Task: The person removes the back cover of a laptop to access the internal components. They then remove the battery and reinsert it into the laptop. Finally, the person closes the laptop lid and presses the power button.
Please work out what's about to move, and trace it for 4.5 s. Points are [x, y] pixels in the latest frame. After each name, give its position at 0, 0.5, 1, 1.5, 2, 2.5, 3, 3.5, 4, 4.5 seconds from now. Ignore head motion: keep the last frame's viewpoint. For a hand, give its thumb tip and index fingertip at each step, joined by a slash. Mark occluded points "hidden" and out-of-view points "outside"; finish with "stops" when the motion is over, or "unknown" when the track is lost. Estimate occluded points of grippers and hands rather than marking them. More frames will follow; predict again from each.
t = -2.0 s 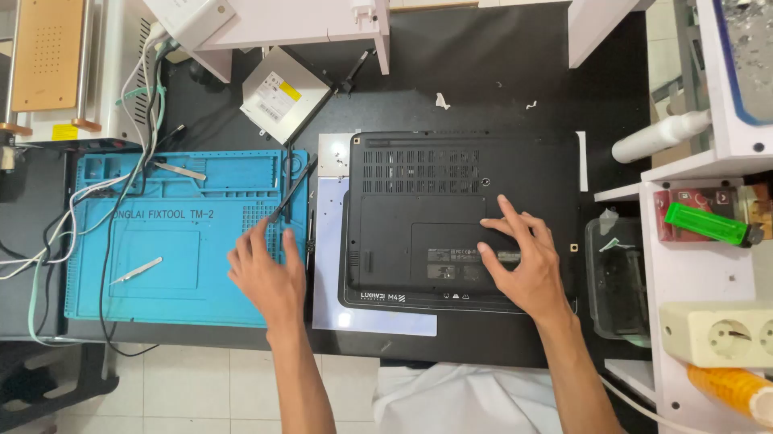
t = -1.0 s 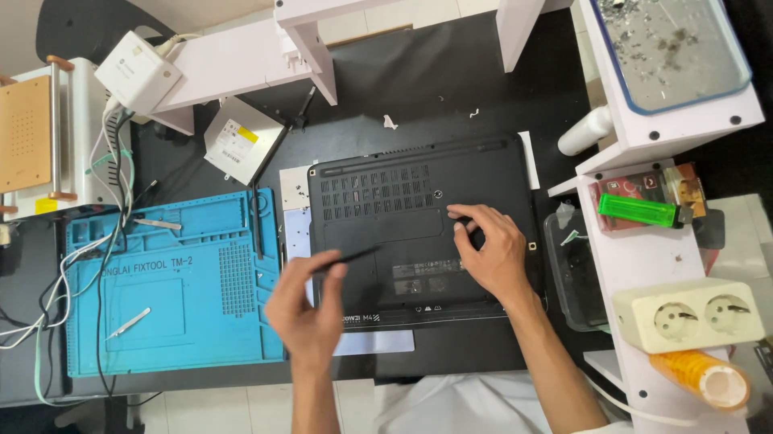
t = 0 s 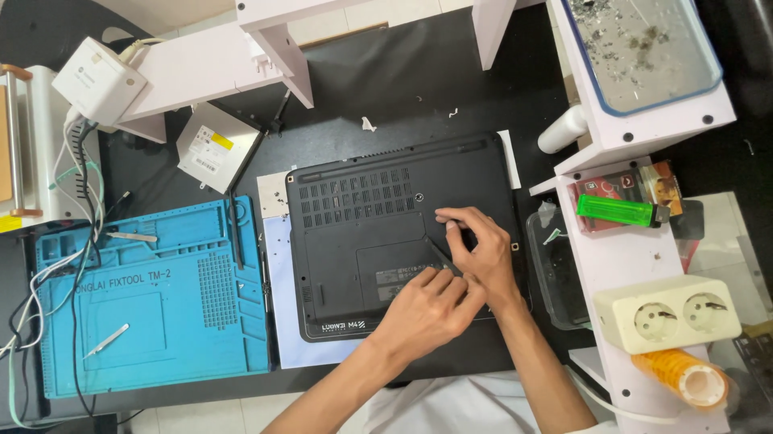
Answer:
black pry tool: [441, 253] [435, 251] hidden hidden hidden hidden hidden [413, 252] [410, 266] [404, 289]
left hand: [457, 298]/[466, 285] [463, 299]/[462, 297] [470, 306]/[463, 288] [476, 300]/[468, 271] [483, 294]/[464, 276] [470, 286]/[460, 279] [468, 285]/[462, 276] [476, 290]/[455, 275] [444, 326]/[426, 295] [431, 321]/[418, 298]
right hand: [447, 224]/[440, 210] [458, 217]/[452, 202] [430, 229]/[432, 196] [412, 223]/[416, 204] [403, 211]/[415, 212] [400, 201]/[416, 205] [395, 202]/[407, 205] [405, 202]/[417, 206] [419, 254]/[407, 219] [416, 255]/[407, 220]

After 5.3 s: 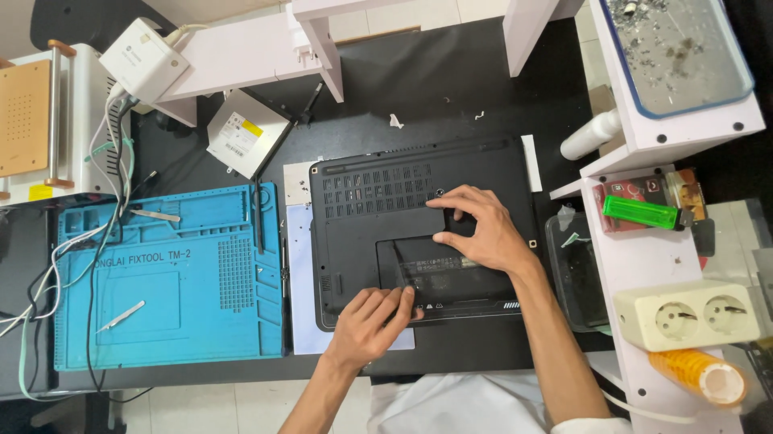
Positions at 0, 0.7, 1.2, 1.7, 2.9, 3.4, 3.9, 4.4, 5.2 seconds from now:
black pry tool: [401, 272] [306, 240] [237, 223] stops
L-shaped black access cover: [362, 231] [361, 236] [360, 237] [364, 226] [372, 216] [393, 173] [396, 68] [405, 70] [405, 70]
left hand: [417, 305]/[407, 289] [295, 279]/[293, 267] [235, 268]/[233, 246] [330, 268]/[323, 255] [333, 247]/[325, 240] [359, 214]/[352, 198] [374, 90]/[360, 85] [343, 191]/[327, 172] [368, 242]/[365, 231]
right hand: [439, 244]/[431, 207] [437, 251]/[438, 213] [440, 248]/[438, 212] [454, 237]/[451, 204] [469, 215]/[473, 217] [485, 182]/[486, 156] [487, 186]/[482, 169] [500, 187]/[504, 166] [421, 311]/[410, 229]

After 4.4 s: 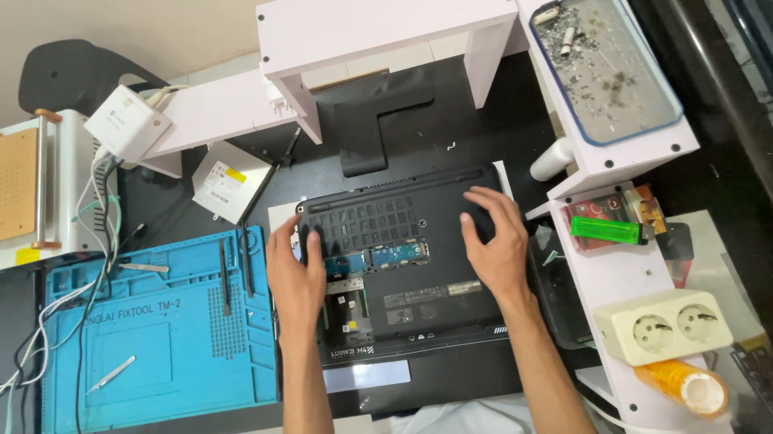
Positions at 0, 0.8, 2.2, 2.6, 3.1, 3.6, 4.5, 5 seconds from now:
left hand: [313, 235]/[296, 218] [344, 281]/[341, 270] [408, 339]/[396, 277] [409, 337]/[396, 270] [410, 338]/[392, 270] [408, 339]/[393, 266] [407, 337]/[393, 267] [405, 338]/[398, 270]
right hand: [463, 216]/[464, 197] [403, 344]/[383, 265] [518, 247]/[518, 243] [515, 247]/[514, 231] [519, 249]/[518, 229] [511, 267]/[511, 227] [520, 254]/[519, 227] [514, 251]/[519, 230]

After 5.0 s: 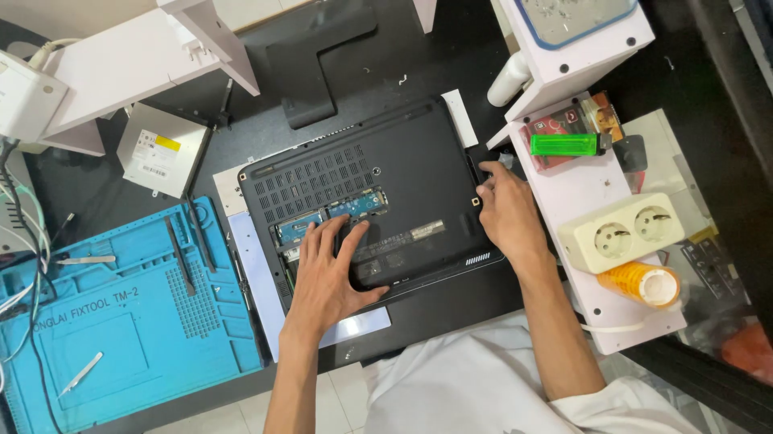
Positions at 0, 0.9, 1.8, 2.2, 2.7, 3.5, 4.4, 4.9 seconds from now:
black drive bezel strip: [476, 171] [474, 170] [474, 165] [472, 161] [476, 158] [481, 149] [466, 152] [468, 157]
left hand: [381, 289]/[363, 222] [365, 277]/[330, 230] [362, 269]/[330, 230] [362, 268]/[330, 229] [363, 264]/[333, 227] stops
right hand: [482, 187]/[485, 165] [480, 180]/[480, 170] [472, 188]/[480, 171] [474, 167]/[481, 174] [477, 172]/[487, 171] [477, 159]/[488, 171] [476, 172]/[477, 168] [480, 178]/[479, 164]

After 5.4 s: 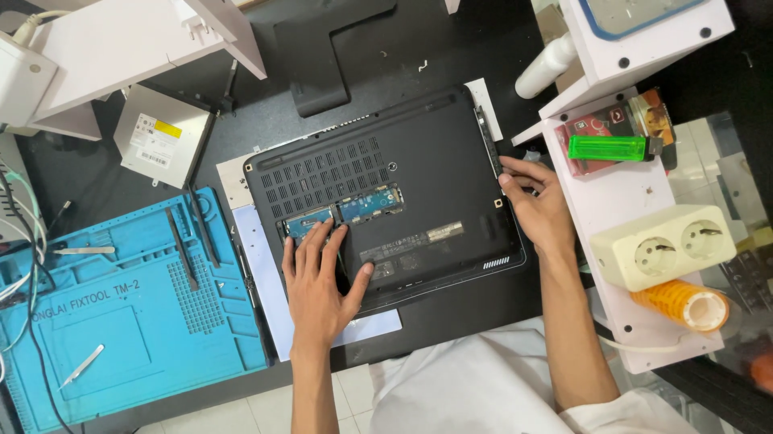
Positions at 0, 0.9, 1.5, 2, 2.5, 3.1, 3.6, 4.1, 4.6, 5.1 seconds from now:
right hand: [501, 180]/[502, 160] [501, 176]/[503, 157] [506, 174]/[508, 157] [513, 172]/[515, 151] [498, 173]/[503, 154] [502, 173]/[499, 157] [500, 178]/[498, 161] [500, 177]/[497, 160] [499, 179]/[497, 159] [502, 177]/[495, 143]

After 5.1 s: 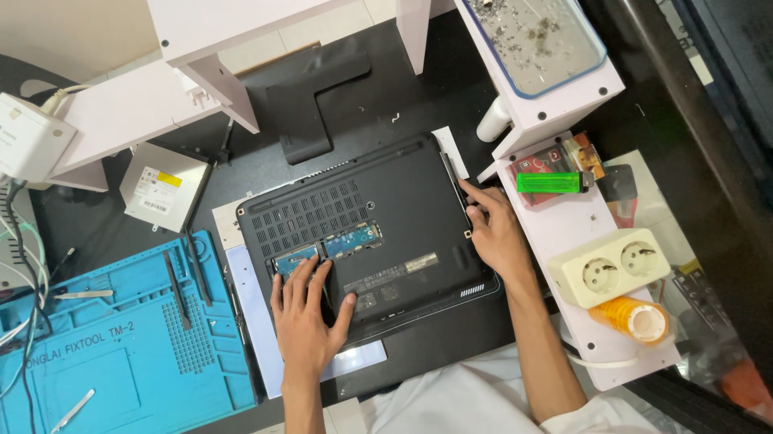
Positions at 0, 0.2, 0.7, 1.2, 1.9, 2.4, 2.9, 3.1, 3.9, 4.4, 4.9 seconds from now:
black drive bezel strip: [457, 188] [459, 189] [464, 192] [459, 190] [459, 190] [460, 196] [456, 200] [457, 199] [481, 183] [451, 193] [451, 184]
left hand: [350, 296]/[326, 264] [351, 296]/[326, 264] [352, 295]/[326, 264] [352, 295]/[328, 264] [292, 288]/[254, 277] [315, 285]/[271, 267] [392, 336]/[372, 259] [389, 339]/[371, 262] [387, 344]/[360, 276] [390, 336]/[349, 275] [392, 337]/[352, 275]
right hand: [470, 210]/[461, 180] [472, 210]/[462, 181] [476, 211]/[468, 184] [469, 211]/[463, 183] [461, 209]/[461, 184] [468, 212]/[461, 189] [465, 215]/[457, 195] [467, 214]/[457, 195] [477, 200]/[474, 190] [466, 202]/[451, 196] [457, 195]/[448, 183]

